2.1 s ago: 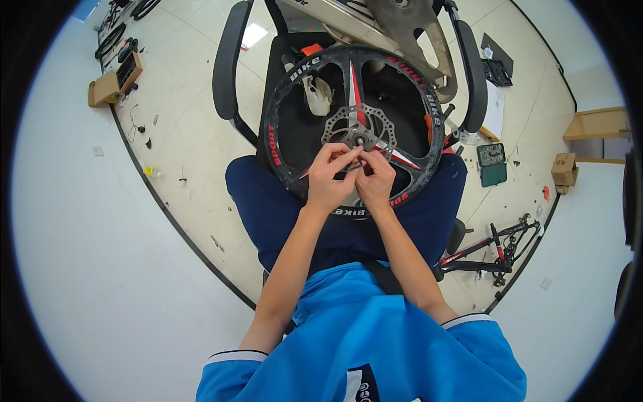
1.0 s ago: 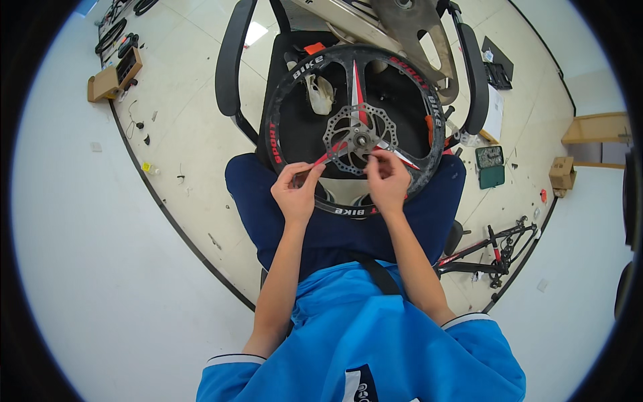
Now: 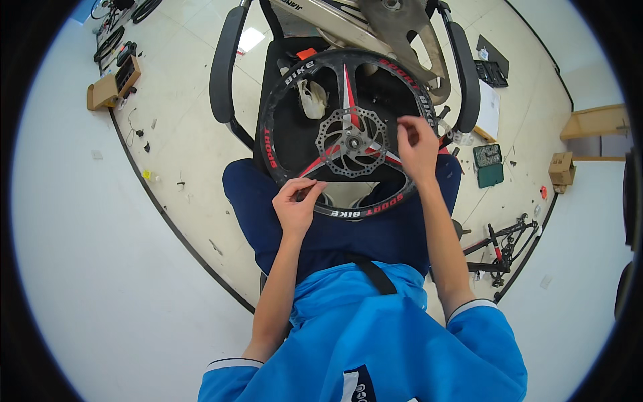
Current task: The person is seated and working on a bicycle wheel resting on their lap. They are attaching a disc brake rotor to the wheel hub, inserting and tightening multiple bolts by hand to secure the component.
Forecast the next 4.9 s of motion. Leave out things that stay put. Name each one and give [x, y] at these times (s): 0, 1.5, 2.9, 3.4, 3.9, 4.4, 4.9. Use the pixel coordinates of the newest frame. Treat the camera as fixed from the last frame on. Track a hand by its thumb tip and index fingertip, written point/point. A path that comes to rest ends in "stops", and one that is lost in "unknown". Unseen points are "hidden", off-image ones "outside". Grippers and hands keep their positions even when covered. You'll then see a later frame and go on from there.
black L-shaped hex key: [301, 193] [339, 152] [356, 151] [363, 149] [365, 147] [364, 148] [392, 137]
left hand: [322, 184]/[316, 182] [343, 143]/[348, 130] [348, 147]/[350, 137] [347, 145]/[347, 136] [351, 142]/[347, 133] [345, 140]/[346, 130] [353, 136]/[345, 134]
right hand: [398, 129]/[397, 124] [348, 151]/[346, 140] [350, 150]/[353, 142] [352, 149]/[350, 137] [353, 143]/[358, 133] [356, 148]/[354, 135] [382, 137]/[382, 133]

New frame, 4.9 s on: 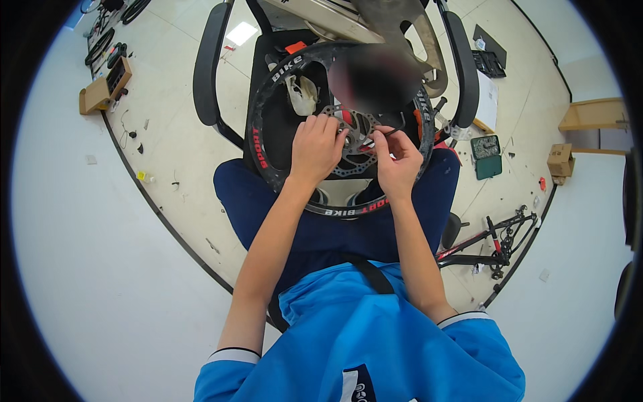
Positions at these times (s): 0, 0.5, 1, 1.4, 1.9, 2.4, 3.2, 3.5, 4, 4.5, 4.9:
black L-shaped hex key: [387, 134] [377, 139] [374, 143] [374, 147] [374, 159] [378, 186] [391, 110] hidden hidden hidden hidden
left hand: [346, 133]/[337, 131] [346, 128]/[334, 134] [347, 130]/[335, 134] [344, 135]/[338, 131] [352, 134]/[338, 137] [366, 194]/[356, 182] [328, 200]/[322, 197] [327, 200]/[322, 198] [319, 185]/[318, 188] [312, 144]/[312, 147] [307, 130]/[313, 137]
right hand: [376, 134]/[375, 129] [371, 140]/[368, 137] [366, 146]/[363, 142] [367, 150]/[364, 148] [371, 152]/[366, 151] [369, 186]/[369, 193] [385, 120]/[394, 105] [388, 130]/[393, 113] [373, 187]/[373, 188] [379, 139]/[379, 137] [394, 130]/[389, 137]

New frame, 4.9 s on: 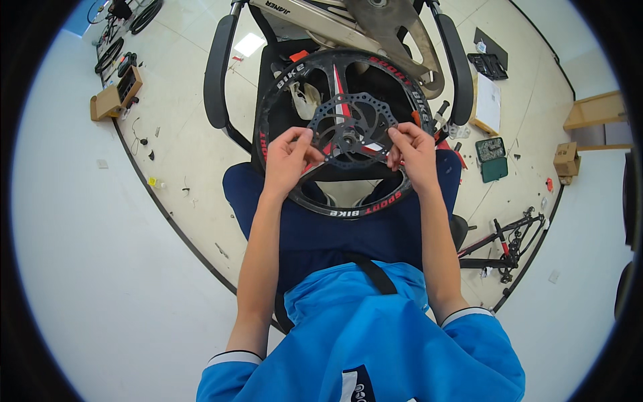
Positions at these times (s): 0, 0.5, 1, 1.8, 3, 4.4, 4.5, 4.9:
silver disc brake rotor: [352, 131] [348, 139] stops
left hand: [309, 132]/[316, 139] [316, 147]/[309, 134] [320, 147]/[313, 137] stops
right hand: [392, 130]/[388, 137] [382, 141]/[384, 130] [376, 143]/[379, 136] [374, 138]/[377, 129] [374, 134]/[375, 124] [377, 136]/[377, 132] stops

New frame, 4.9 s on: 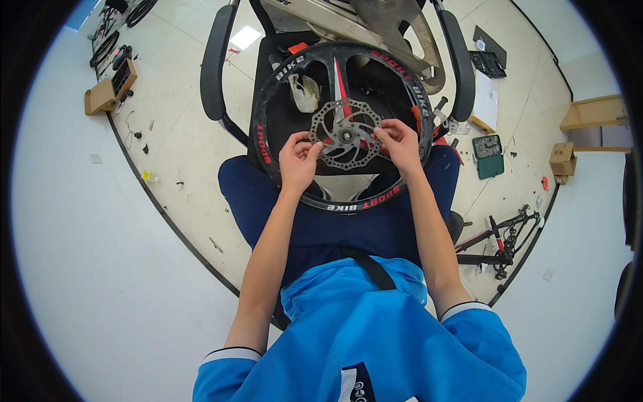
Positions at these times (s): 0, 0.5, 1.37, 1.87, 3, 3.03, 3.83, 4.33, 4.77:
right hand: [376, 130]/[377, 125] [376, 131]/[377, 127] [375, 129]/[376, 126] [374, 128]/[374, 123] [376, 128]/[375, 126] [376, 129]/[375, 126] [380, 112]/[379, 111] [362, 93]/[367, 92] [369, 100]/[372, 96]

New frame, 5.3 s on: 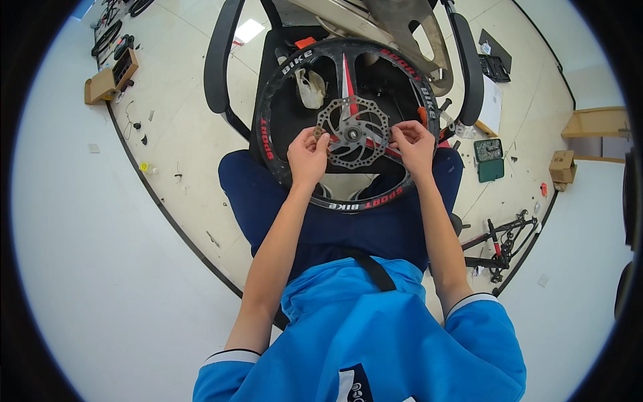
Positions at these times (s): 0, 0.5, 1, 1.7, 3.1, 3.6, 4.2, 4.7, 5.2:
small rotor bolt: [392, 130] [386, 129] [367, 137] [363, 133] stops
right hand: [394, 128]/[394, 128] [389, 135]/[390, 125] [370, 143]/[369, 136] [366, 139]/[368, 133] [364, 140]/[367, 133] [362, 141]/[369, 135] [364, 138]/[369, 134] [363, 140]/[370, 137] [366, 138]/[367, 133]

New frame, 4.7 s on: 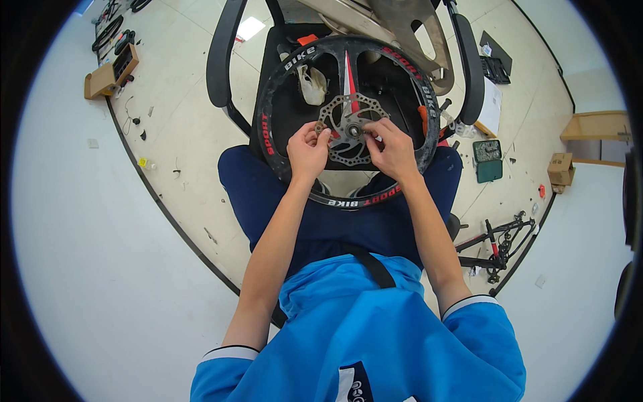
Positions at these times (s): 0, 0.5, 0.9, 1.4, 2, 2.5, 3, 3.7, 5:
black L-shaped hex key: [397, 108] [397, 108] [397, 108] [397, 108] [395, 107] [394, 129] [391, 135] [381, 147] [377, 148]
right hand: [363, 137]/[371, 135] [366, 136]/[368, 130] [365, 137]/[370, 132] [376, 126]/[381, 129] [401, 117]/[405, 116] [384, 132]/[386, 130] [377, 138]/[379, 135] [367, 138]/[373, 134] [367, 137]/[368, 131]

